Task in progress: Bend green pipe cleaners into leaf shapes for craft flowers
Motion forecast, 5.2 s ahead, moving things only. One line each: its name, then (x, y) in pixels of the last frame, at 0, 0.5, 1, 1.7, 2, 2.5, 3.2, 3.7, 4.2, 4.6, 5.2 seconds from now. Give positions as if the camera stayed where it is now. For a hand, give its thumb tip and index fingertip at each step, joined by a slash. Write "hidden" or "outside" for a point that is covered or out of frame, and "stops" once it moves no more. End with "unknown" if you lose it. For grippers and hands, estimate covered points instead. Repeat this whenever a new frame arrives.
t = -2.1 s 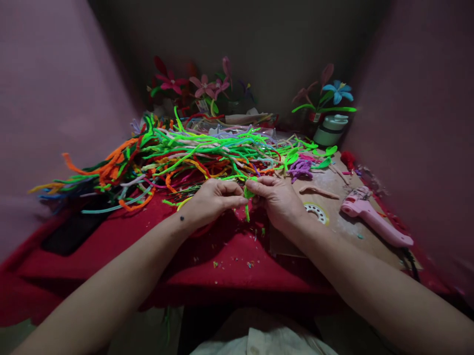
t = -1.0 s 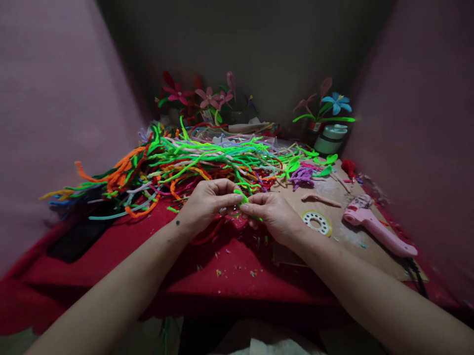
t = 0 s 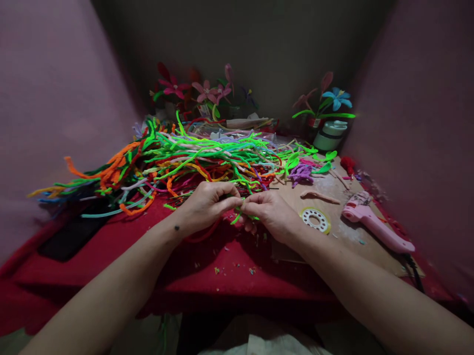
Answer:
green pipe cleaner leaf: (241, 212) (241, 204) (237, 208) (240, 202) (241, 205) (240, 204) (242, 200) (251, 183) (252, 186) (257, 181) (254, 184)
left hand: (242, 201)/(239, 207) (243, 206)/(238, 215) (240, 201)/(241, 204) (242, 197)/(237, 203) (245, 198)/(236, 206) (243, 188)/(234, 203) (246, 191)/(234, 203) (242, 191)/(240, 200) (240, 192)/(235, 201) (258, 199)/(258, 209) (260, 208)/(254, 212)
right hand: (242, 211)/(243, 221) (242, 212)/(244, 224) (237, 213)/(236, 218) (237, 210)/(240, 218) (234, 212)/(237, 220) (234, 211)/(237, 218) (236, 204)/(238, 211) (245, 188)/(245, 192) (248, 190)/(256, 200) (251, 184)/(258, 194) (250, 188)/(259, 197)

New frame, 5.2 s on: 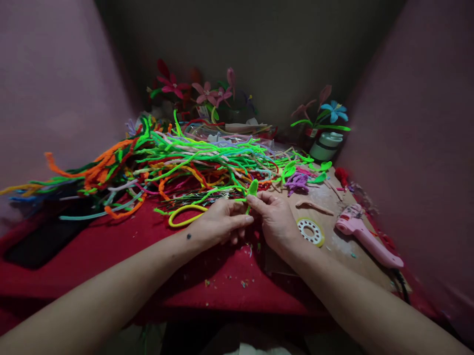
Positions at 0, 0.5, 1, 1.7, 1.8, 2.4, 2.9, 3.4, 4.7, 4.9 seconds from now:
green pipe cleaner leaf: (252, 192) (247, 198) (245, 203) (244, 205) (243, 206) (241, 211) (244, 209) (247, 203) stops
left hand: (256, 218)/(250, 222) (242, 198)/(233, 210) (243, 206)/(241, 208) (241, 209)/(239, 212) (242, 210)/(238, 211) (247, 212)/(245, 214) (244, 205)/(242, 206) (239, 210)/(239, 217) (249, 209)/(237, 221) (250, 208)/(239, 222)
right hand: (247, 196)/(256, 206) (243, 205)/(246, 212) (244, 212)/(249, 219) (239, 216)/(248, 223) (238, 217)/(246, 224) (242, 223)/(247, 227) (241, 214)/(248, 223) (241, 210)/(255, 218) (252, 197)/(256, 216) (255, 193)/(249, 208)

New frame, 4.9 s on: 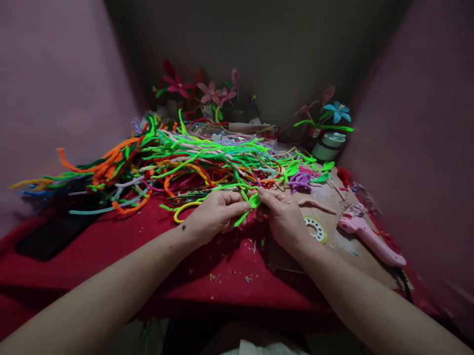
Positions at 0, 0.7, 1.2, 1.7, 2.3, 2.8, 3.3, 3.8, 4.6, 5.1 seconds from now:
left hand: (255, 205)/(245, 218) (251, 205)/(241, 217) (250, 206)/(244, 217) (246, 205)/(240, 217) (248, 205)/(240, 217) (250, 204)/(242, 217) (251, 203)/(241, 215) (249, 203)/(248, 209) (253, 201)/(244, 214) (251, 207)/(246, 203)
right hand: (260, 190)/(254, 204) (258, 190)/(250, 199) (252, 194)/(251, 204) (250, 196)/(252, 203) (251, 196)/(253, 203) (251, 195)/(253, 201) (253, 195)/(252, 201) (250, 201)/(248, 207) (254, 195)/(252, 200) (249, 203)/(250, 207)

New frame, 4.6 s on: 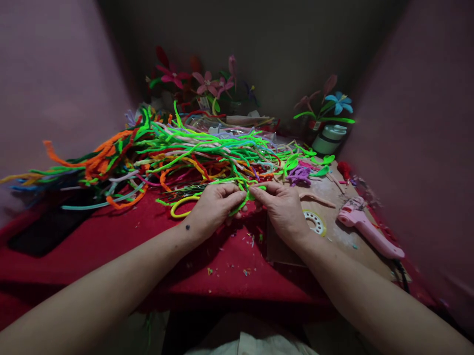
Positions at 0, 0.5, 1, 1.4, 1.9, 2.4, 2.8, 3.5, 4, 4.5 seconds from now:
left hand: (250, 195)/(242, 208) (249, 200)/(244, 197) (247, 195)/(245, 198) (247, 194)/(246, 197) (248, 202)/(244, 210) (249, 202)/(247, 206) (242, 199)/(240, 211) (239, 195)/(251, 213) (245, 202)/(247, 215) (244, 205)/(238, 221)
right hand: (251, 189)/(249, 194) (247, 197)/(248, 201) (248, 198)/(250, 205) (249, 195)/(250, 200) (250, 196)/(245, 200) (251, 194)/(257, 201) (248, 197)/(246, 199) (250, 198)/(247, 199) (251, 199)/(248, 200) (246, 196)/(247, 201)

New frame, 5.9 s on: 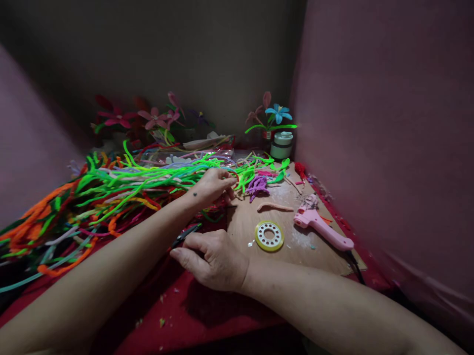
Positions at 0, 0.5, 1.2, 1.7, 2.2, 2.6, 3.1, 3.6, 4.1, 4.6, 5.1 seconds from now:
long green pipe cleaner: hidden (146, 184) (125, 170) (189, 222) (192, 243) (201, 221) (209, 219) (188, 189) (203, 211) stops
left hand: (239, 182)/(237, 186) (135, 190)/(138, 193) (125, 205)/(133, 209) (185, 246)/(174, 260) (184, 265)/(173, 282) (159, 246)/(163, 258) (168, 257)/(171, 268) (163, 241)/(173, 245) (172, 246)/(177, 253) (166, 243)/(167, 250) (167, 252)/(163, 262)
right hand: (171, 256)/(191, 266) (164, 300)/(192, 304) (161, 291)/(190, 294) (183, 215)/(181, 224) (200, 200)/(193, 205) (227, 173)/(221, 176) (236, 162)/(233, 169) (214, 181)/(209, 181) (177, 228)/(183, 227) (190, 219)/(197, 215) (190, 216)/(203, 218)

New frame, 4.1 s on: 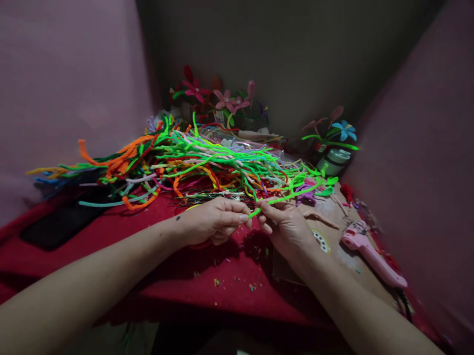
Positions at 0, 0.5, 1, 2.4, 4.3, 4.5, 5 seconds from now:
long green pipe cleaner: (287, 197) (289, 198) (284, 198) (269, 208) (263, 226) (265, 228) (263, 234)
scissors with red and yellow handles: hidden hidden hidden (200, 222) hidden (221, 237) (220, 234)
left hand: (251, 218)/(250, 225) (243, 213)/(240, 219) (242, 221)/(234, 229) (197, 224)/(208, 212) unknown
right hand: (260, 204)/(260, 205) (269, 200)/(272, 199) (271, 198)/(275, 203) (272, 199)/(273, 207) (261, 214)/(267, 220) (262, 216)/(269, 223) (260, 219)/(267, 227)

